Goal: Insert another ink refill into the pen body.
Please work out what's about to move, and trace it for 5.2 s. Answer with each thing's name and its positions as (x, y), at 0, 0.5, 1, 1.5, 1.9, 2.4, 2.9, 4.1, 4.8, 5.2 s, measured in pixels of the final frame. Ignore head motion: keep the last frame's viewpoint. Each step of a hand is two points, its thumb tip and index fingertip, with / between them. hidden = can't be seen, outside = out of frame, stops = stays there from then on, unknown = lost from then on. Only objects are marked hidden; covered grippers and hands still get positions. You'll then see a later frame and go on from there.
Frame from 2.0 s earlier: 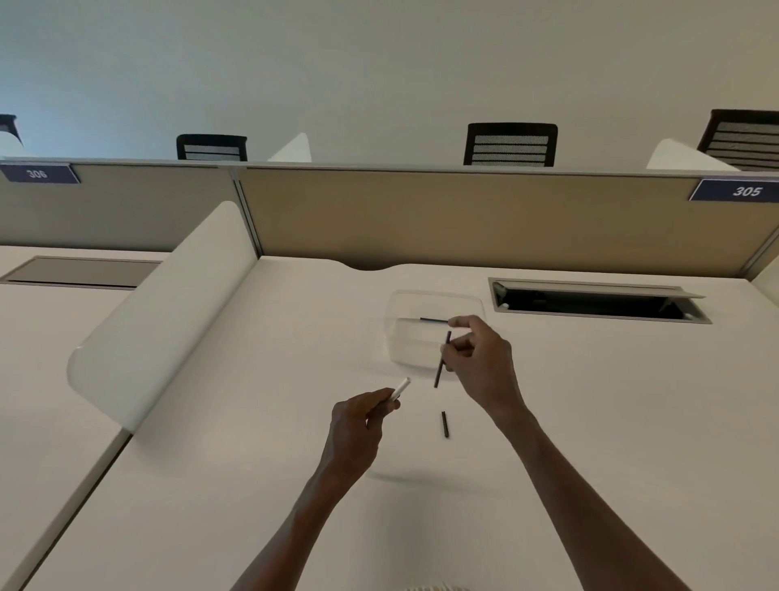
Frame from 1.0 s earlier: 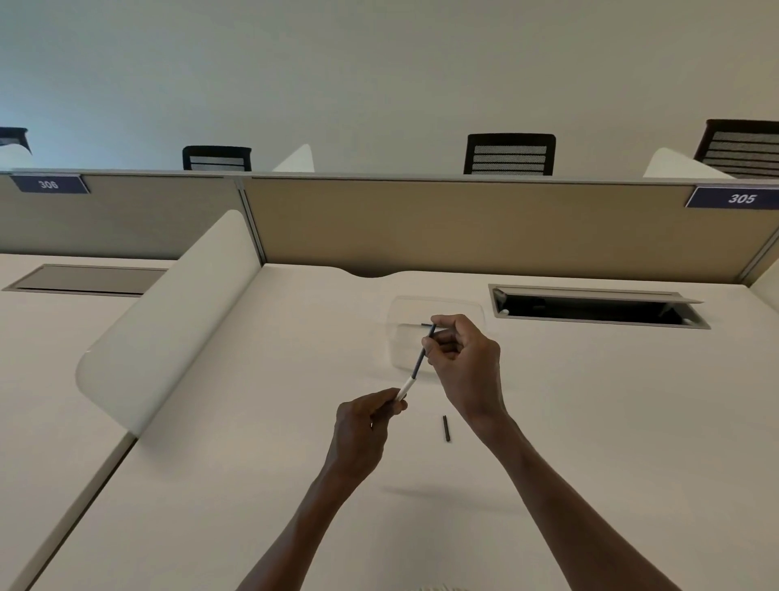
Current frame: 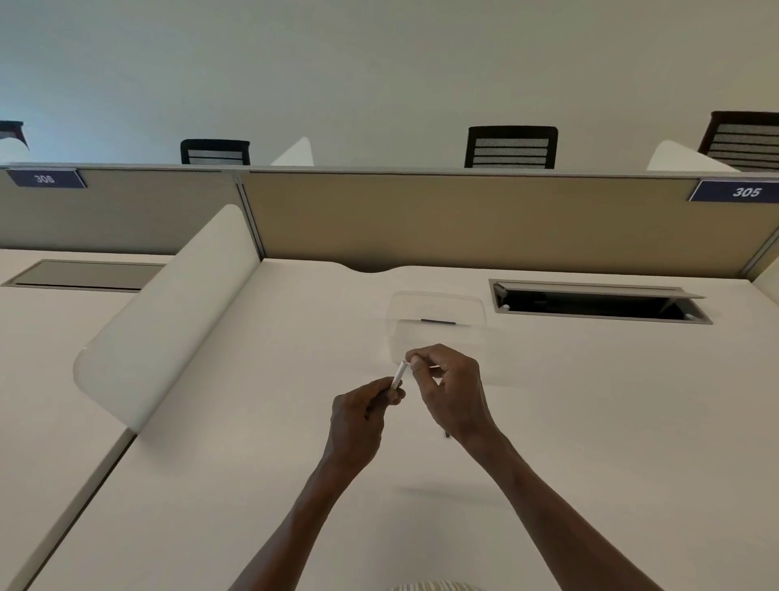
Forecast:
white pen with black cap: (396, 383) (392, 386) (390, 386) (395, 387) (398, 388) (404, 392) (410, 398) (361, 383) (352, 377) (353, 374)
short black pen end plug: (447, 433) (447, 433) (445, 420) (436, 382) (424, 367) (426, 378) hidden hidden hidden hidden
left hand: (386, 394)/(397, 388) (384, 396)/(393, 390) (380, 400)/(389, 394) (383, 398)/(393, 394) (387, 398)/(397, 389) (389, 404)/(401, 393) (398, 404)/(410, 393) (383, 375)/(395, 384) (382, 370)/(390, 371) (384, 370)/(392, 370)
right hand: (420, 358)/(410, 360) (454, 399)/(450, 404) (442, 426)/(452, 431) (444, 390)/(442, 392) (437, 370)/(433, 367) (440, 379)/(431, 373) (430, 392)/(422, 385) (409, 379)/(408, 374) (408, 373)/(410, 385) (405, 375)/(420, 392)

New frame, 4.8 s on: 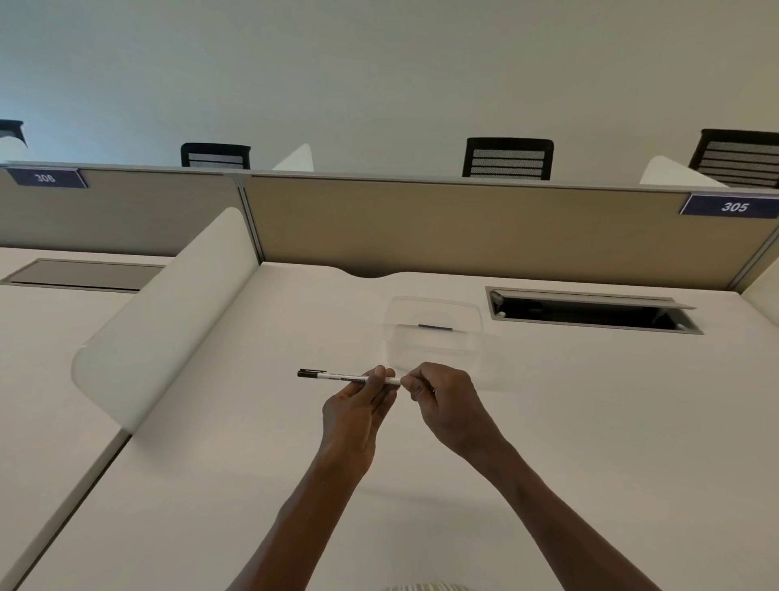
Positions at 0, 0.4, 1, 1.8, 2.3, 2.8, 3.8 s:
right hand: (407, 375)/(409, 387) (404, 377)/(418, 394) (403, 373)/(411, 397) (401, 380)/(412, 404) (401, 378)/(407, 411) (393, 379)/(406, 395) (390, 382)/(408, 398)

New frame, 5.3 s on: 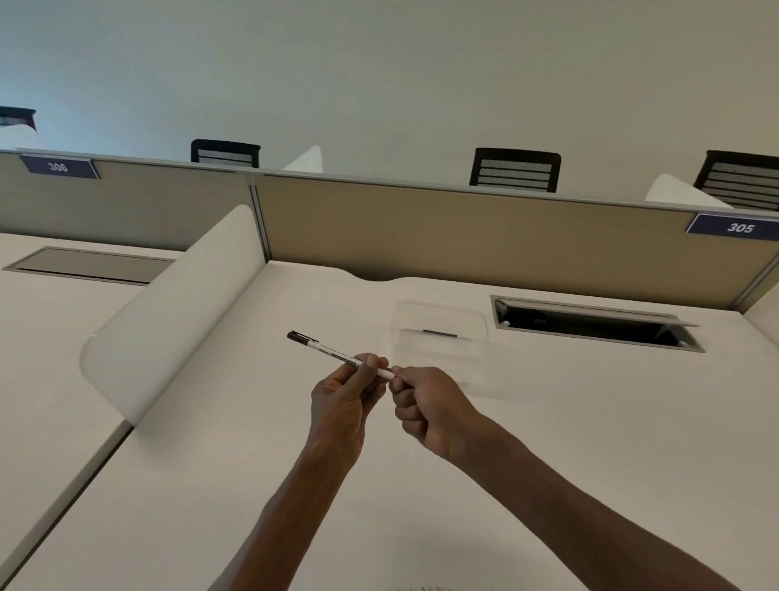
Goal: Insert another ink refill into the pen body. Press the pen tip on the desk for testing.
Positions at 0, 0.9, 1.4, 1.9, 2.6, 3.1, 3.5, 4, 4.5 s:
white pen with black cap: (342, 356) (351, 354) (352, 350) (363, 357) (418, 347) (440, 364) (467, 360) (469, 365) (473, 358)
left hand: (375, 361)/(380, 360) (381, 354)/(391, 355) (386, 358)/(392, 358) (387, 351)/(399, 354) (379, 364)/(395, 398) (371, 416)/(358, 393) (379, 431)/(352, 402) stops
right hand: (399, 372)/(402, 386) (401, 365)/(417, 385) (408, 370)/(412, 382) (428, 345)/(409, 365) (441, 333)/(441, 333) (456, 327)/(450, 325) (468, 315)/(449, 316) (479, 298)/(482, 342) (487, 306)/(497, 338)

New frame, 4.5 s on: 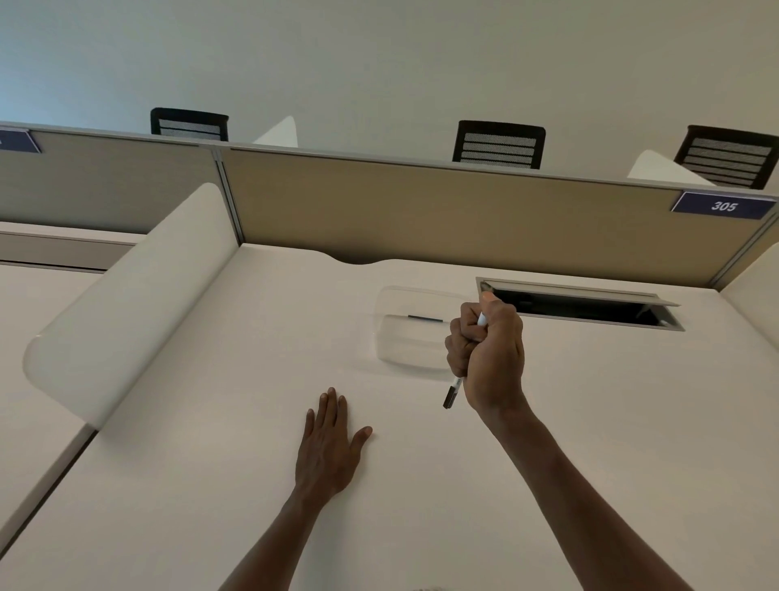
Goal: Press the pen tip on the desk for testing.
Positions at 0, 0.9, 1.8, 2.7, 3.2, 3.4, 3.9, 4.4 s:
white pen with black cap: (466, 358) (463, 361) (461, 362) (455, 371) (426, 398) (425, 412) (436, 421) (432, 429)
left hand: (365, 426)/(335, 395) (365, 427)/(336, 394) (365, 426)/(335, 395) (411, 383)/(426, 393) (372, 361)/(379, 361) (391, 355)/(398, 358) (384, 386)/(370, 363) (387, 433)/(366, 401)
right hand: (481, 301)/(492, 336) (477, 305)/(488, 335) (491, 285)/(483, 330) (501, 321)/(487, 361) (448, 413)/(440, 408) (437, 434)/(439, 440) (440, 443)/(448, 452) (437, 447)/(440, 444)

